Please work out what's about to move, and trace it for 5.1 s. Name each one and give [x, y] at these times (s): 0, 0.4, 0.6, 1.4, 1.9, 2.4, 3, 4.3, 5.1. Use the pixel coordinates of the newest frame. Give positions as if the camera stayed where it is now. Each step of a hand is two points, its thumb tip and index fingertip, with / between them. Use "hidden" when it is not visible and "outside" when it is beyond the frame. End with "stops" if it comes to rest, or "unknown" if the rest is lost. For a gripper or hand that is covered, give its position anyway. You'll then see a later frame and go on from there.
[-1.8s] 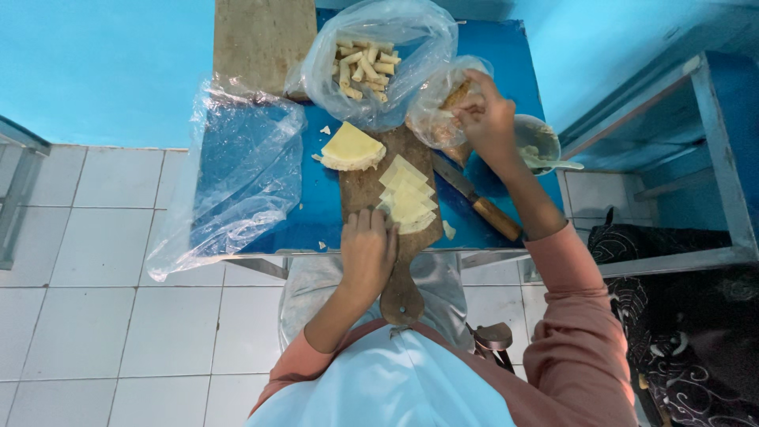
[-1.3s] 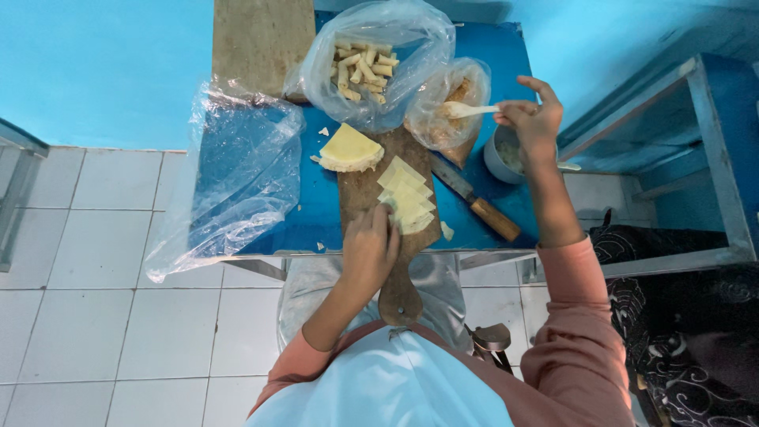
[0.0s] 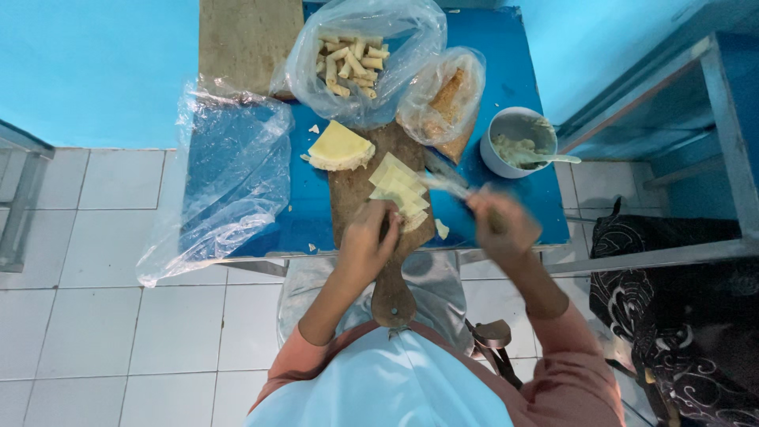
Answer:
white plastic spoon: [448, 185] [448, 110] stops
thin yellow pastry wrapper: [412, 218] [411, 219] [411, 221] [406, 215] [404, 211] [403, 215] [401, 216] [399, 214] [408, 184]
left hand: [397, 219]/[392, 209] [397, 227]/[400, 218] [399, 230]/[402, 219] [402, 230]/[401, 220] [403, 243]/[402, 222] [396, 226]/[400, 217] [397, 230]/[396, 219] [392, 212]/[392, 204] [391, 206]/[383, 176]
right hand: [478, 198]/[485, 197] [443, 179]/[459, 144] [423, 222]/[430, 190] [408, 229]/[416, 203] [415, 223]/[410, 193] [411, 220]/[410, 203] [409, 223]/[400, 196] [403, 210]/[399, 186] [416, 186]/[432, 147]

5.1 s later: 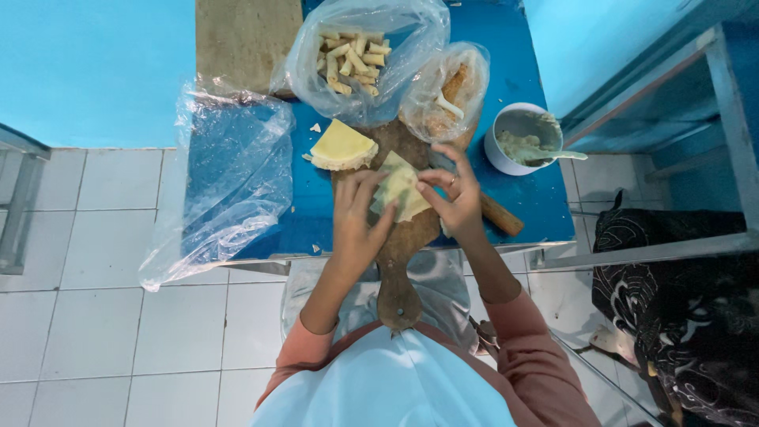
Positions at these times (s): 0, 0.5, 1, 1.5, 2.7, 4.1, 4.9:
white plastic spoon: [449, 107] [449, 107] [449, 103] [458, 95] [478, 95] [459, 170] [461, 110]
thin yellow pastry wrapper: [409, 181] [405, 213] hidden hidden hidden hidden hidden
left hand: [393, 204]/[385, 173] [398, 219]/[378, 175] [390, 211]/[372, 186] [392, 206]/[385, 203] [394, 204]/[387, 197] [397, 208]/[395, 198] [400, 213]/[401, 206]
right hand: [418, 183]/[434, 144] [414, 219]/[406, 167] [462, 110]/[469, 77] [475, 82]/[473, 57] [516, 85]/[532, 57] [485, 178]/[499, 173] [426, 205]/[433, 178]

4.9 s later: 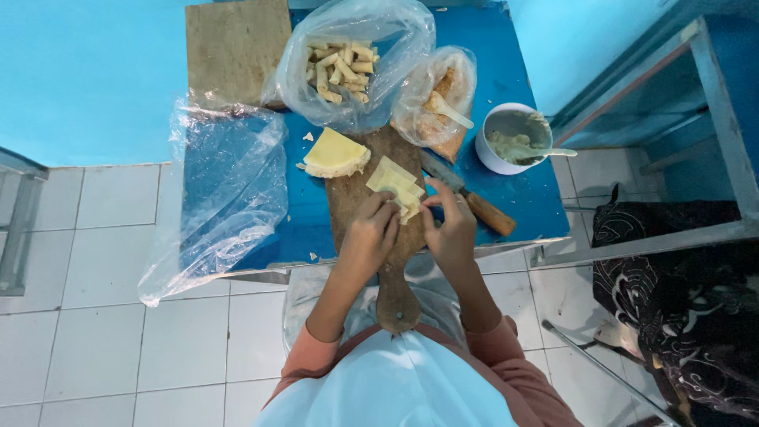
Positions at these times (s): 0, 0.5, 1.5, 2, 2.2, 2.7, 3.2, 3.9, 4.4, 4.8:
left hand: [397, 217]/[397, 210] [397, 215]/[397, 205] [396, 223]/[398, 210] [393, 221]/[396, 209] [391, 224]/[395, 214] [390, 210]/[393, 192] [390, 223]/[397, 210] [393, 214]/[393, 208] [388, 207]/[392, 201] [390, 210]/[386, 199]
right hand: [422, 208]/[428, 181] [410, 211]/[420, 185] [410, 216]/[407, 185] [409, 211]/[404, 195] [410, 215]/[401, 199] [409, 205]/[390, 169] [409, 219]/[408, 200] [403, 215]/[395, 183] [407, 202]/[390, 175] [405, 202]/[388, 179]

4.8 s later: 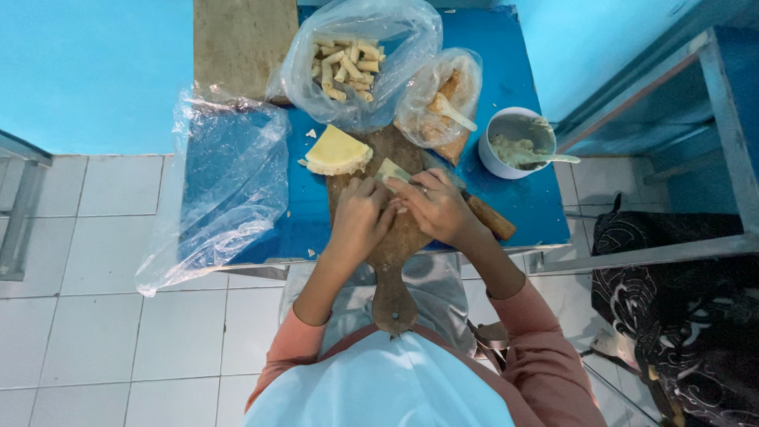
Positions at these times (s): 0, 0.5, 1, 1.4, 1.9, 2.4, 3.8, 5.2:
white plastic spoon: [455, 115] [455, 115] [455, 115] [455, 115] [455, 115] [455, 115] [449, 105] [404, 215]
thin yellow pastry wrapper: [397, 203] [397, 201] [398, 199] [393, 190] [404, 203] [414, 227] hidden hidden
thin yellow pastry wrapper: [395, 187] [395, 187] [395, 187] [395, 187] [395, 187] [395, 187] [395, 214] [391, 220]
left hand: [391, 210]/[387, 199] [392, 210]/[388, 192] [389, 210]/[389, 194] [390, 215]/[387, 208] [407, 211]/[386, 184] [367, 197]/[355, 177] [376, 214]/[368, 195] [370, 212]/[363, 206]
right hand: [406, 202]/[390, 178] [403, 200]/[395, 177] [407, 204]/[396, 180] [403, 187]/[397, 157] [417, 206]/[415, 163] [419, 226]/[386, 190] [472, 98]/[476, 70] [432, 222]/[434, 216]

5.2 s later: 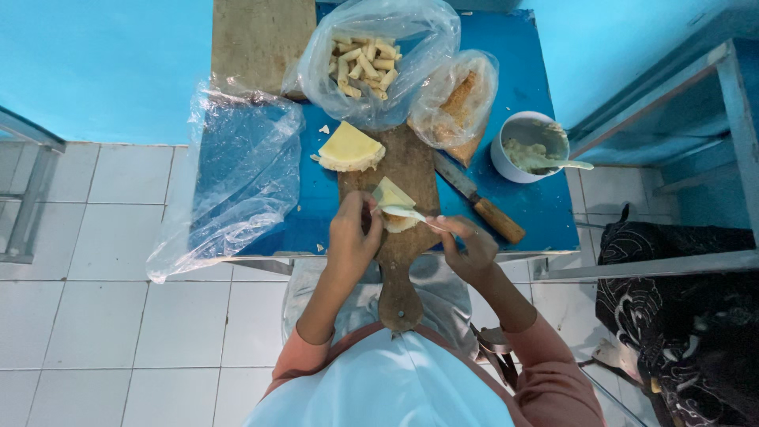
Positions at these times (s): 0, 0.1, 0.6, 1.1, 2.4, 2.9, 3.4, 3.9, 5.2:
white plastic spoon: [412, 215] [411, 213] [407, 214] [490, 127] [460, 116] stops
left hand: [377, 210]/[371, 204] [378, 211]/[372, 206] [375, 218]/[368, 212] [389, 217]/[384, 209] [397, 226]/[399, 216] [396, 223]/[394, 210] [392, 232]/[392, 222] [392, 230]/[392, 222] [388, 221]/[390, 212]
right hand: [439, 223]/[442, 217] [439, 221]/[443, 215] [435, 226]/[436, 220] [511, 146]/[532, 127] [415, 215]/[427, 181] [404, 225]/[410, 197] [409, 230]/[400, 209] [406, 230]/[405, 199] [403, 210]/[392, 171]

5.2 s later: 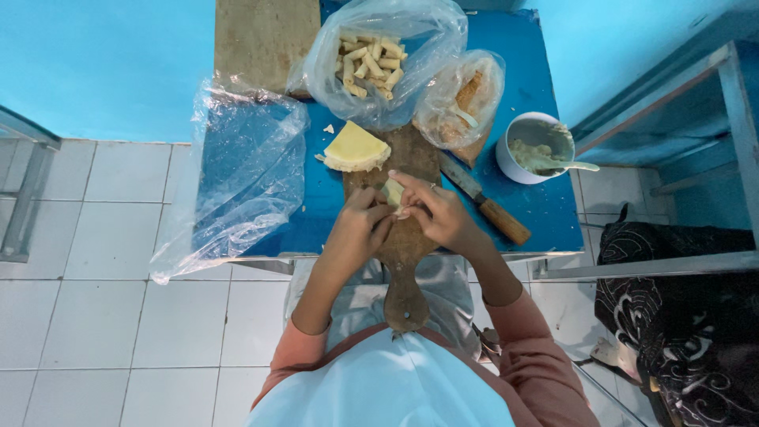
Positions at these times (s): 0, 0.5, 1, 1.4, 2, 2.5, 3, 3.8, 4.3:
white plastic spoon: [465, 116] [465, 116] [465, 116] [465, 116] [465, 116] [465, 116] [463, 116] [454, 106] [506, 108]
thin yellow pastry wrapper: [398, 210] [399, 208] [395, 209] [395, 206] [408, 186] [424, 242] hidden hidden hidden
left hand: [391, 221]/[393, 212] [388, 213]/[388, 208] [388, 213]/[384, 205] [385, 207]/[383, 196] [397, 208]/[383, 174] [379, 216]/[360, 179] [384, 209]/[364, 190] [387, 200]/[379, 195] [383, 204]/[380, 176]
right hand: [406, 210]/[395, 171] [406, 207]/[390, 169] [400, 206]/[389, 176] [401, 203]/[389, 175] [418, 192]/[427, 148] [426, 246]/[396, 210] [461, 126]/[473, 90] [469, 99]/[477, 71] [537, 102]/[550, 84]

